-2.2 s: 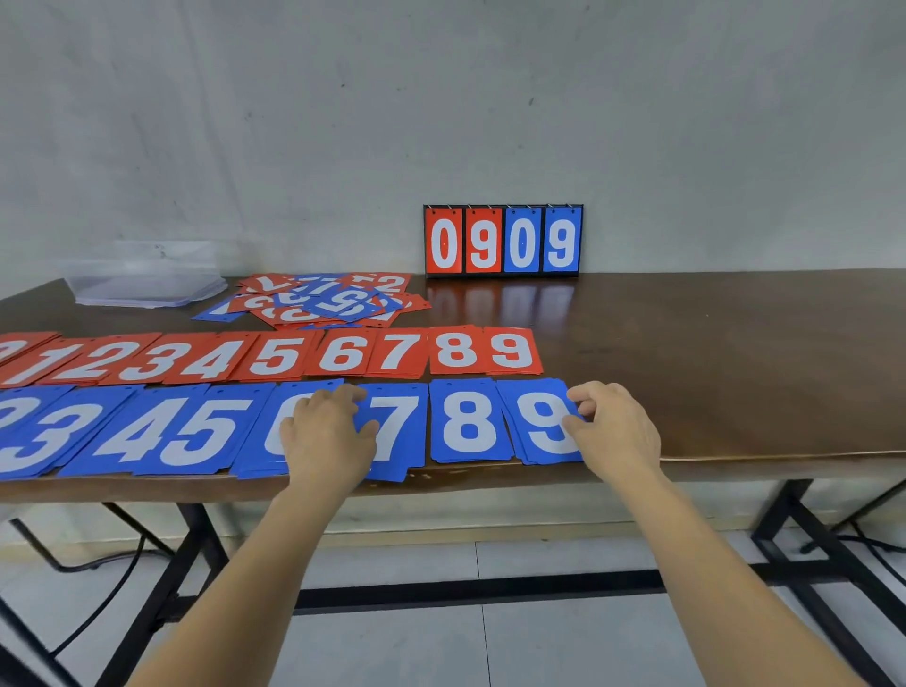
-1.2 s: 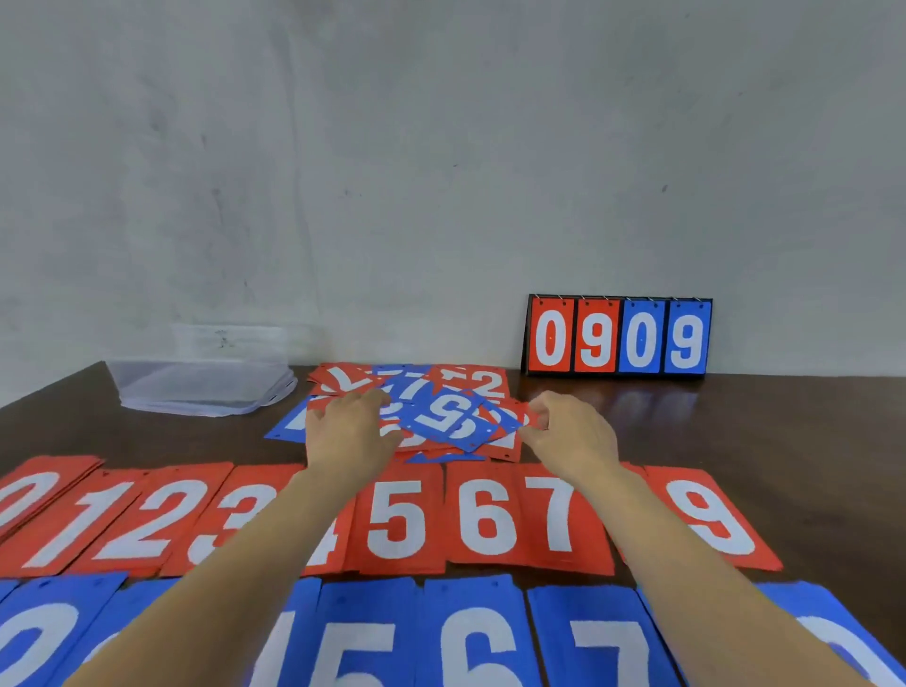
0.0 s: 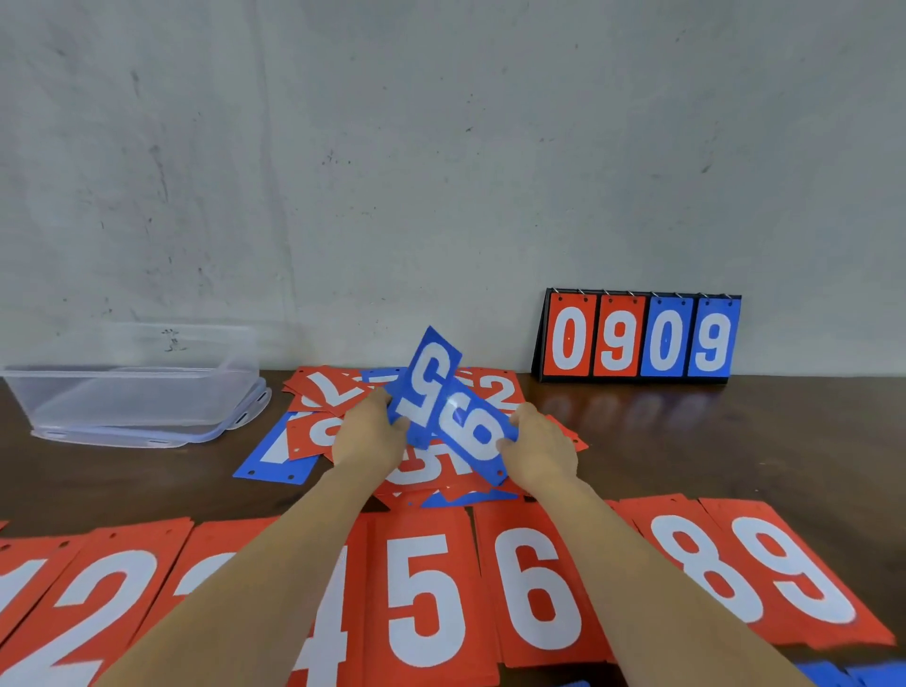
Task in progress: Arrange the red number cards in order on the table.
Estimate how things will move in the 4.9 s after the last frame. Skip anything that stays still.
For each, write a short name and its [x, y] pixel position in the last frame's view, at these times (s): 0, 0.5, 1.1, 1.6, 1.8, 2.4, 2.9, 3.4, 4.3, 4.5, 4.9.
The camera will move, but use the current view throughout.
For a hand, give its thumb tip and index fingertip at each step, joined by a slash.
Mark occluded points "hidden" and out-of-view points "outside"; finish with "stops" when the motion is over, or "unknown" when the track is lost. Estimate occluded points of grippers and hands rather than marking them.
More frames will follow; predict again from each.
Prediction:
blue 5 card: [425, 378] [400, 357] [368, 368] [384, 388] [385, 398] [384, 449] [387, 625] outside outside stops
blue 9 card: [474, 428] [503, 380] [519, 367] [509, 371] [523, 380] [537, 438] [579, 520] [718, 653] outside outside outside
left hand: [401, 416]/[388, 398] [368, 384]/[366, 385] [334, 355]/[322, 353] [350, 347]/[336, 355] [356, 348]/[345, 360] [350, 388]/[349, 405] [350, 566]/[357, 565] outside outside/[501, 658] outside/[579, 643] outside/[614, 647]
right hand: [498, 432]/[512, 418] [519, 402]/[532, 401] [534, 390]/[545, 387] [555, 388]/[557, 393] [577, 369]/[570, 369] [561, 404]/[561, 402] [601, 483]/[592, 467] [747, 653]/[765, 641] outside outside outside

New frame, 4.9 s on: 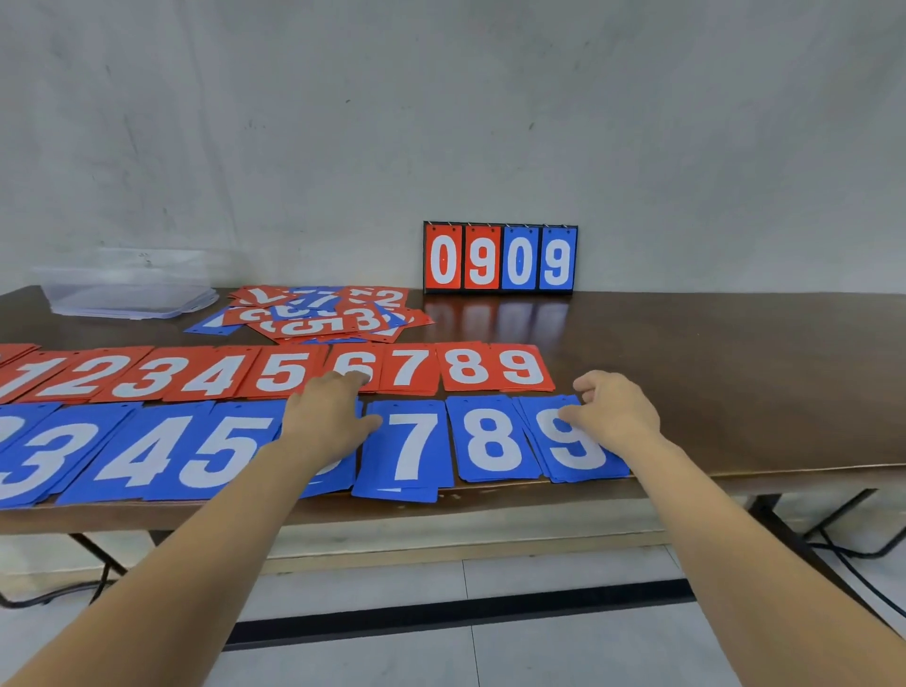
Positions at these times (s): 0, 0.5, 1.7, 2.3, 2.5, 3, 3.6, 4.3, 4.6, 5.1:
blue 9 card: [572, 438] [563, 413] stops
red 5 card: [311, 327] [311, 327] [319, 325] [291, 288] [276, 269] [263, 240] [225, 250] [269, 339] [281, 362] [289, 369]
red 8 card: [360, 320] [360, 320] [362, 316] [373, 295] [366, 275] [315, 246] [326, 248] [412, 310] [456, 319] [465, 354]
left hand: [381, 415]/[364, 369] [299, 348]/[288, 303] [314, 334]/[309, 316] [277, 291]/[276, 285] [257, 272]/[267, 274] [257, 263]/[258, 261] [215, 265]/[219, 270] [257, 345]/[250, 356] [270, 366]/[251, 373] [281, 370]/[267, 348]
right hand: [563, 406]/[575, 384] [378, 335]/[393, 304] [344, 321]/[386, 303] [382, 290]/[390, 290] [381, 269]/[382, 280] [336, 242]/[331, 255] [351, 243]/[343, 250] [436, 303]/[432, 309] [479, 310]/[479, 319] [478, 343]/[488, 347]

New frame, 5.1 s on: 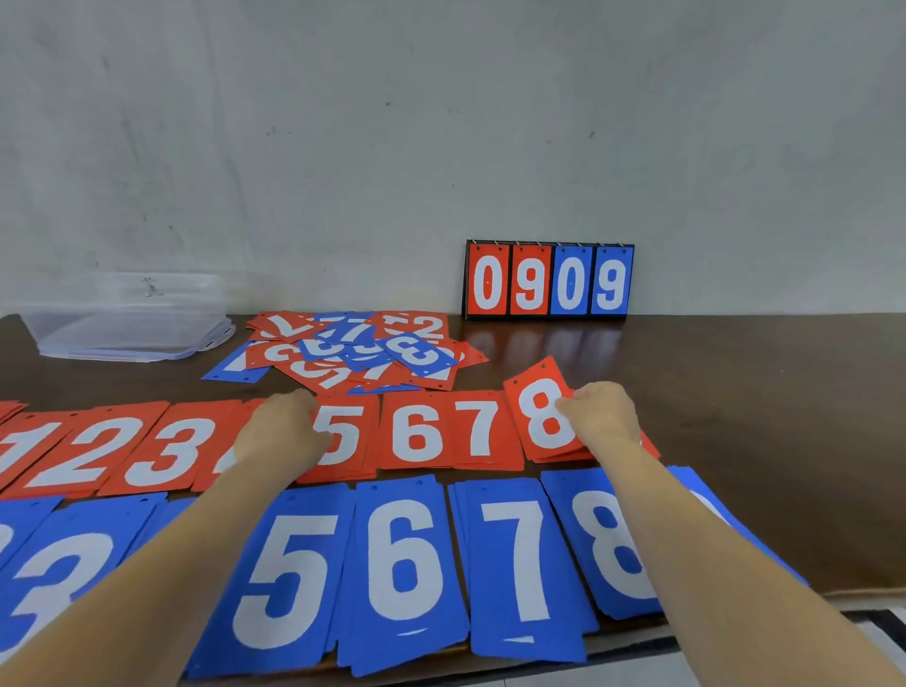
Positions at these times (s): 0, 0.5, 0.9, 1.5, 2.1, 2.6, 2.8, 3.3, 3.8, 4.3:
blue 7 card: [350, 334] [350, 334] [350, 334] [350, 334] [350, 334] [348, 341] [349, 338] [321, 303] [299, 290] [298, 308]
blue 3 card: [415, 351] [415, 351] [415, 351] [415, 351] [407, 346] [408, 346] [408, 338] [401, 315] [399, 296] [362, 335]
left hand: [330, 435]/[309, 406] [349, 422]/[324, 380] [309, 379]/[293, 344] [352, 349]/[331, 322] [338, 363]/[338, 358] [358, 356]/[314, 323] [355, 357]/[319, 327] [303, 323]/[301, 321] [286, 331]/[279, 319] [274, 334]/[273, 329]
right hand: [562, 397]/[570, 400] [537, 401]/[561, 383] [462, 358]/[481, 347] [408, 359]/[446, 345] [408, 371]/[446, 357] [411, 366]/[449, 349] [410, 366]/[447, 339] [426, 330]/[433, 318] [438, 309]/[441, 298] [385, 295]/[396, 309]

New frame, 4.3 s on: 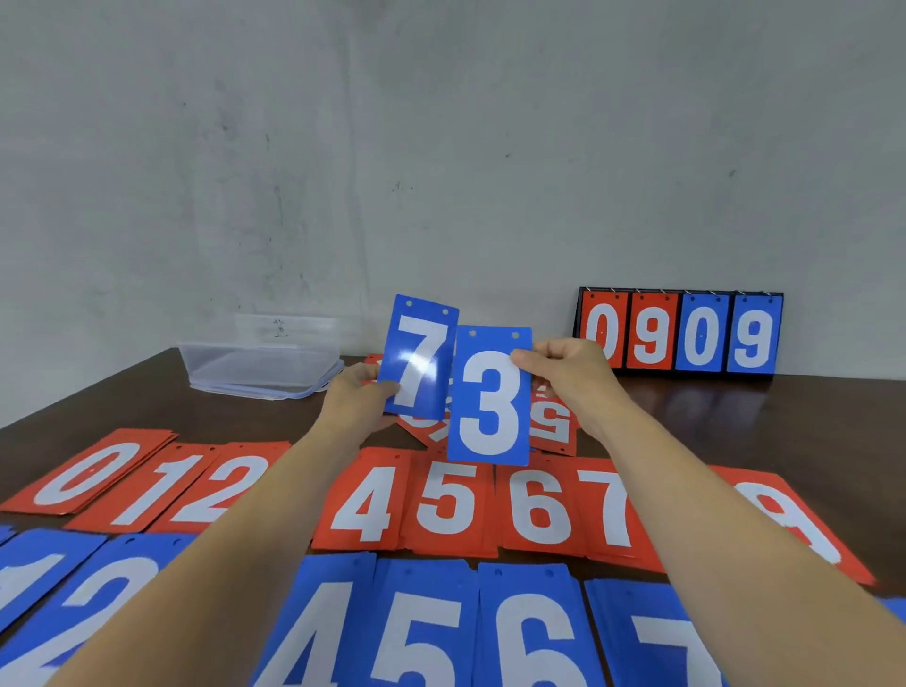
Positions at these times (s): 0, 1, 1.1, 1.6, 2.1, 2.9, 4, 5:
blue 7 card: [418, 358] [385, 416] [383, 466] [393, 591] [448, 625] outside [630, 636] [630, 636]
blue 3 card: [491, 395] [364, 478] [330, 481] [209, 583] [224, 615] stops
left hand: [394, 385]/[392, 379] [310, 479]/[306, 477] [270, 488]/[274, 482] [131, 594]/[135, 556] [158, 620]/[152, 559] [355, 590]/[346, 508] [384, 427]/[373, 403] [408, 391]/[394, 390]
right hand: [513, 351]/[522, 366] [385, 434]/[389, 451] [384, 454]/[377, 452] [417, 558]/[454, 502] [473, 580]/[505, 541] [705, 673]/[730, 636] [545, 427]/[577, 433] [530, 423]/[559, 410]

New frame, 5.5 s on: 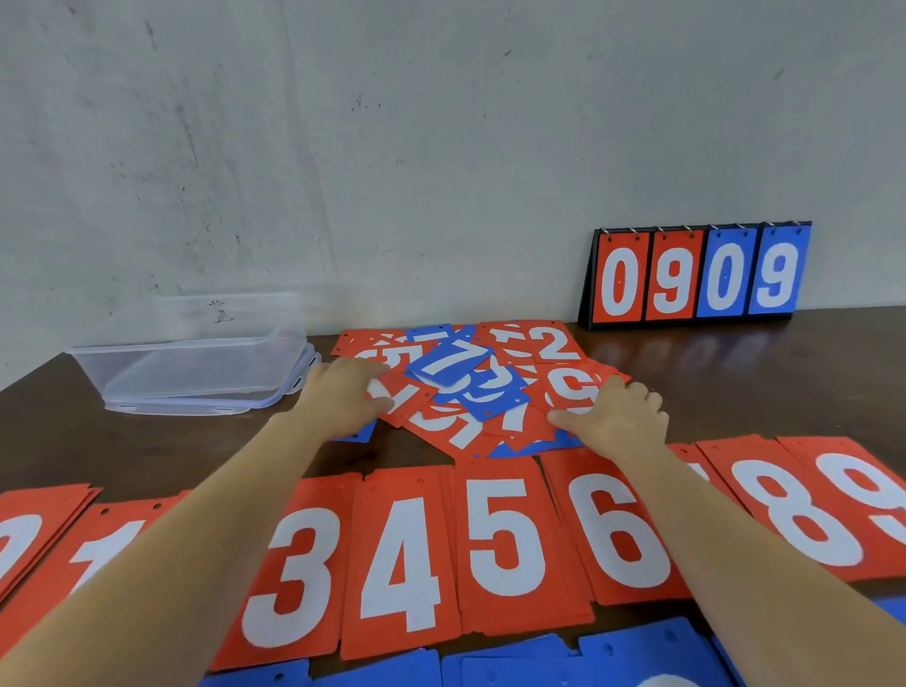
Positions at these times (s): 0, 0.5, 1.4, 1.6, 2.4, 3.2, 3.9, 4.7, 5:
red 7 card: [385, 388] [392, 389] [376, 352] [368, 327] [376, 381] [386, 529] outside [785, 499] [785, 464]
red 5 card: [573, 390] [566, 380] [579, 352] [562, 330] [535, 359] [494, 655] outside [425, 563] [494, 525]
left hand: [392, 394]/[385, 357] [410, 398]/[383, 350] [359, 326]/[353, 324] [346, 301]/[344, 300] [349, 375]/[336, 365] [360, 589]/[390, 571] outside [384, 566]/[371, 541] [477, 520]/[451, 486]
right hand: [548, 409]/[615, 379] [551, 406]/[591, 374] [568, 395]/[601, 357] [563, 366]/[585, 345] [573, 377]/[567, 353] [562, 599]/[603, 641] outside [891, 511]/[864, 483] [866, 471]/[845, 461]

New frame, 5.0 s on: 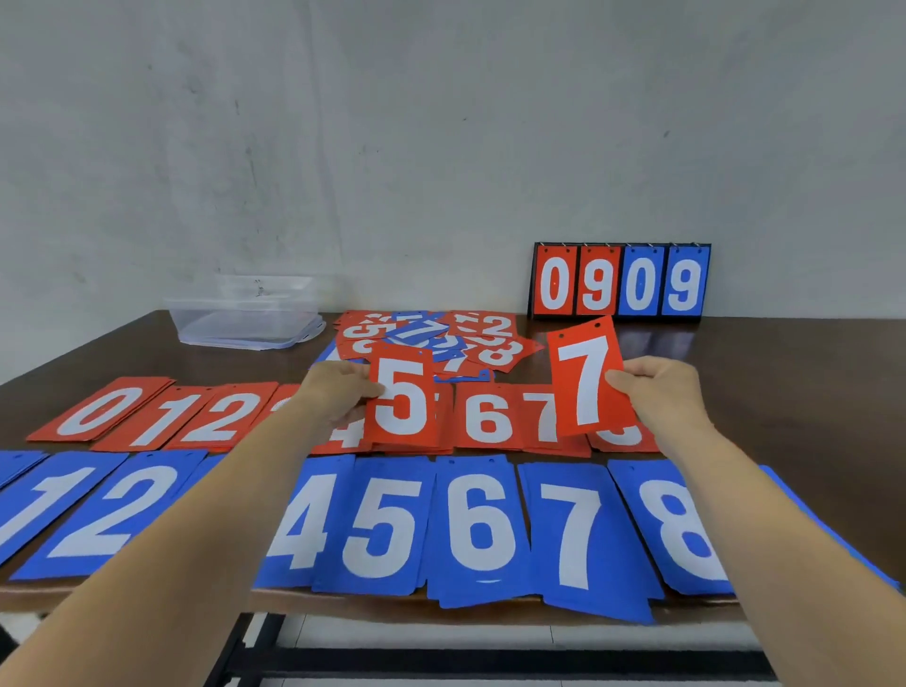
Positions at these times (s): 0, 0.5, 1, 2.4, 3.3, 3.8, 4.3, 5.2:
red 7 card: [589, 377] [550, 397] [549, 421] [550, 428] stops
red 5 card: [402, 395] [409, 406] [412, 415] stops
red 8 card: [503, 350] [503, 350] [503, 350] [530, 357] [528, 348] [542, 344] [540, 337] [506, 320]
left hand: [387, 383]/[380, 372] [396, 396]/[381, 375] [402, 404]/[384, 386] [436, 363]/[422, 341] [474, 373]/[450, 352] [474, 371]/[450, 350] [388, 342]/[360, 335] [369, 342]/[344, 330]
right hand: [609, 367]/[609, 367] [563, 383]/[572, 386] [559, 411]/[581, 402] [547, 367]/[544, 350] [520, 367]/[563, 345] [531, 366]/[570, 348] [543, 341]/[564, 330] [510, 325]/[527, 313]

